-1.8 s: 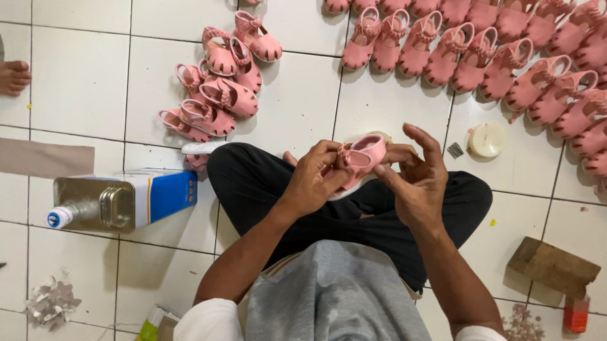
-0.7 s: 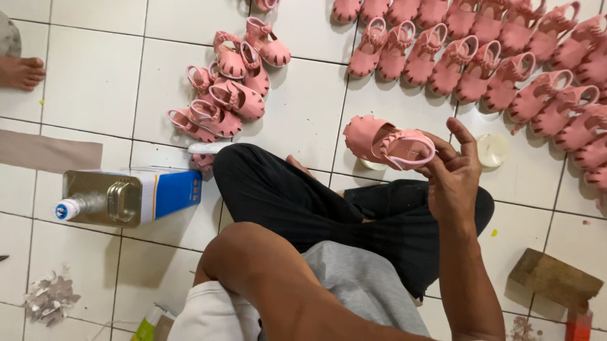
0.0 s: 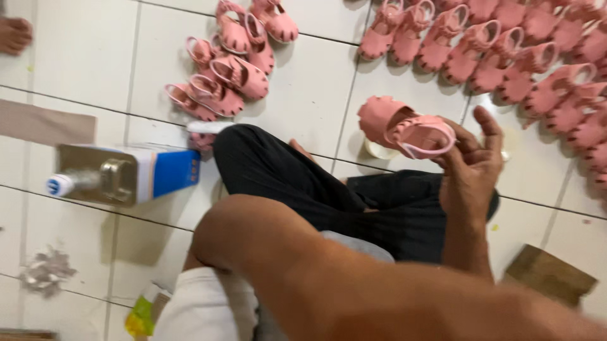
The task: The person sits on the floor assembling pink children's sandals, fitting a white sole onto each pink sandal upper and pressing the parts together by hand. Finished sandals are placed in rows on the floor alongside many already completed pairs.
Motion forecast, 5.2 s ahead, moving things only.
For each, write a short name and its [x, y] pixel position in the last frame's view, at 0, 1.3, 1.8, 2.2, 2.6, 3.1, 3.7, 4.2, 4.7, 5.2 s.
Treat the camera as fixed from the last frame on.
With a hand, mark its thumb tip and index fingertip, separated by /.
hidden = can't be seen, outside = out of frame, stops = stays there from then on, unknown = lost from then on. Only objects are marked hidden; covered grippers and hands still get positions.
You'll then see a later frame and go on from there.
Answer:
pink sandal with white sole: [405, 129] [371, 123] [326, 125] [330, 113] [340, 110] [340, 110] [355, 124] [348, 115] [348, 117] [351, 113]
small gray metal blade: hidden [426, 149] [418, 153] [415, 154] [416, 154] [418, 152] stops
left hand: [500, 305]/[560, 281] [355, 93]/[360, 93] [303, 96]/[329, 100] [304, 88]/[332, 96] [311, 86]/[337, 87] [319, 92]/[329, 75] [340, 104]/[344, 82] [329, 97]/[338, 82] [328, 98]/[338, 81] [333, 95]/[338, 77]
right hand: [445, 137]/[479, 109] [420, 162]/[450, 142] [409, 131]/[406, 131] [426, 153]/[425, 137] [363, 158]/[377, 136] [383, 167]/[385, 157] [374, 166]/[373, 165] [381, 169]/[386, 152] [375, 165]/[386, 158] [383, 179]/[385, 163]

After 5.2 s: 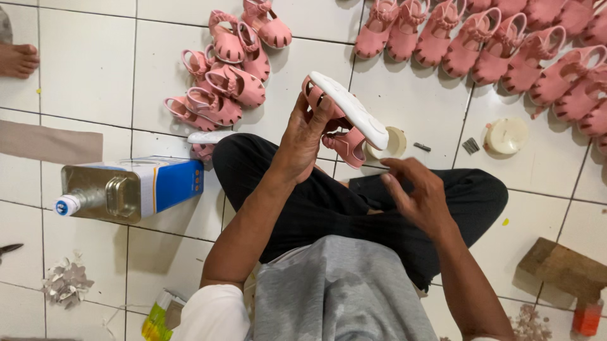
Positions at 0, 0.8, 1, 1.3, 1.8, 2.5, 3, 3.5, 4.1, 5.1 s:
pink sandal with white sole: [344, 117] [356, 127] [369, 137] [383, 142] [364, 141] outside outside stops
pink sandal with white sole: hidden hidden hidden outside outside outside outside outside outside [387, 113]
small cream plastic glue cup: [390, 143] [390, 143] [390, 143] [390, 143] [390, 143] [390, 143] [392, 115] [395, 111] stops
left hand: [325, 100]/[331, 80] [337, 109]/[342, 104] [339, 136]/[337, 111] [372, 180]/[377, 153] [354, 168]/[352, 120] outside outside outside outside [389, 150]/[377, 109]
right hand: [384, 179]/[385, 163] [367, 172]/[383, 151] [390, 136]/[415, 107] [405, 126]/[421, 102] [402, 113]/[416, 85] [404, 174]/[432, 151] [384, 150]/[418, 112] [418, 143]/[445, 114] [412, 132]/[430, 104] [398, 114]/[434, 82]

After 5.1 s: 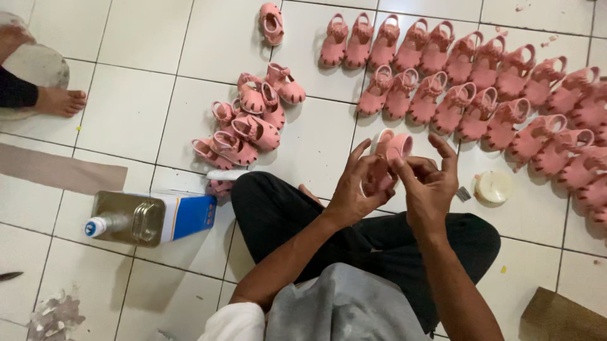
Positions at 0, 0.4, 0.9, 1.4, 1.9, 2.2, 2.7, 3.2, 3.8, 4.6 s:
pink sandal with white sole: [387, 159] [353, 181] [349, 180] [362, 190] [364, 198] [366, 201] [369, 200] [369, 197] [352, 198] [336, 152]
left hand: [390, 192]/[378, 156] [356, 202]/[355, 174] [351, 203]/[351, 173] [364, 214]/[372, 180] [366, 222]/[375, 186] [368, 225]/[377, 189] [368, 226]/[376, 188] [361, 194]/[362, 168] [345, 217]/[342, 168] [323, 146]/[328, 148]
right hand: [396, 160]/[426, 136] [389, 167]/[402, 150] [383, 177]/[395, 176] [386, 192]/[390, 171] [396, 197]/[380, 189] [398, 193]/[382, 184] [414, 188]/[409, 172] [408, 186]/[433, 163] [376, 197]/[382, 168] [391, 185]/[395, 183]

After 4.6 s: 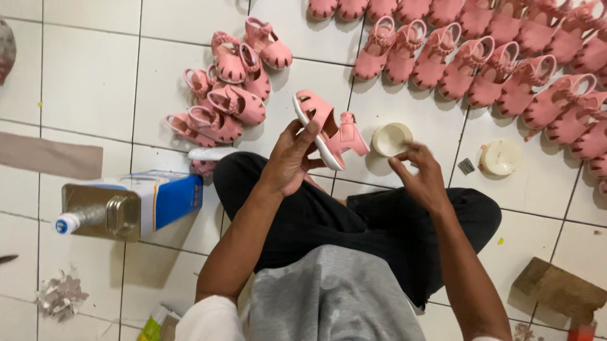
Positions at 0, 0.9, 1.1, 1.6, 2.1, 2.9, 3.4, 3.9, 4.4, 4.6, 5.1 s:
pink sandal with white sole: [327, 130] [335, 144] [334, 145] [320, 145] [324, 143] [331, 153] [322, 153] [326, 153] [330, 161] [339, 176] [355, 186]
left hand: [312, 124]/[319, 122] [325, 144]/[323, 135] [324, 144]/[321, 135] [309, 138]/[312, 135] [313, 137]/[315, 134] [324, 149]/[322, 141] [310, 145]/[314, 145] [316, 148]/[316, 143] [326, 159]/[319, 148] [340, 191]/[328, 155] [355, 187]/[354, 156]
right hand: [390, 160]/[394, 156] [359, 183]/[355, 168] [358, 186]/[352, 166] [371, 146]/[387, 126] [373, 195]/[370, 177] [353, 190]/[350, 171] [381, 159]/[390, 147] [373, 196]/[373, 185] [359, 206]/[349, 180] [377, 194]/[396, 168] [358, 199]/[355, 155]

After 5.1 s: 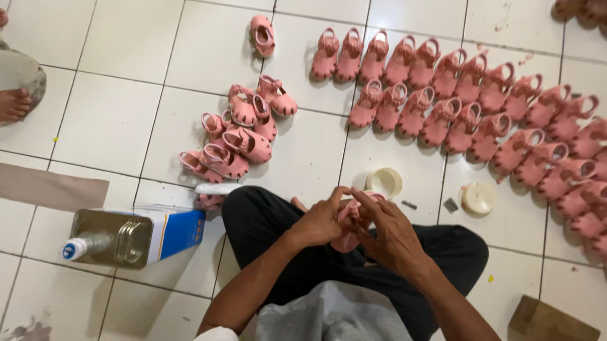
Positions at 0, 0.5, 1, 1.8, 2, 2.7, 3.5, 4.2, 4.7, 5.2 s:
pink sandal with white sole: [353, 221] [356, 164] [302, 61] stops
pink sandal with white sole: [263, 36] [263, 36] [263, 36] [263, 38] [264, 37] [293, 65] [319, 169] [332, 202] [339, 200] [327, 205]
left hand: [353, 222]/[350, 194] [333, 169]/[319, 155] [336, 159]/[332, 160] [347, 169]/[343, 169] [346, 167]/[340, 167] [314, 148]/[278, 130] [299, 164]/[303, 144] [325, 187]/[319, 167] [345, 232]/[339, 184] [328, 217]/[324, 192]
right hand: [357, 231]/[355, 188] [363, 164]/[357, 128] [306, 53]/[299, 21] [271, 69]/[260, 17] [272, 63]/[255, 11] [289, 97]/[285, 52] [328, 147]/[337, 110] [339, 196]/[331, 175] [349, 198]/[355, 172] [362, 192]/[374, 173]

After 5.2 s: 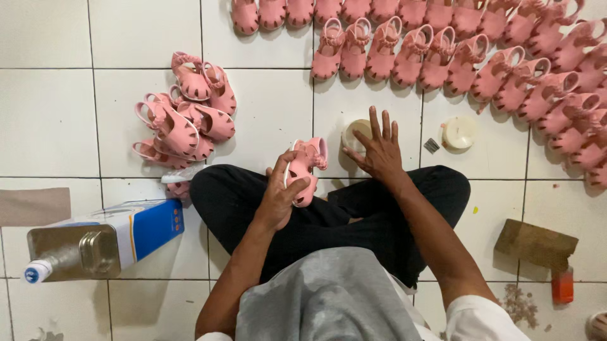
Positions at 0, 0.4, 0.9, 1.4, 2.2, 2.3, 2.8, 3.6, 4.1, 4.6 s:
pink sandal with white sole: [303, 170] [305, 168] [320, 183] [321, 187] [329, 183] [329, 189] [323, 161] [286, 161] [288, 138] [293, 139]
left hand: [306, 183]/[298, 156] [313, 184]/[304, 151] [327, 201]/[327, 161] [328, 206]/[330, 165] [315, 176]/[319, 150] [307, 169]/[319, 152] [321, 189]/[302, 139] [269, 160]/[278, 152] [276, 134]/[282, 131] [284, 137]/[285, 133]
right hand: [339, 148]/[349, 126] [349, 152]/[360, 147] [358, 169]/[332, 159] [365, 164]/[341, 156] [381, 145]/[399, 114] [361, 157]/[365, 120] [352, 163]/[354, 132] [327, 139]/[335, 124] [345, 151]/[355, 146] [330, 175]/[315, 153]

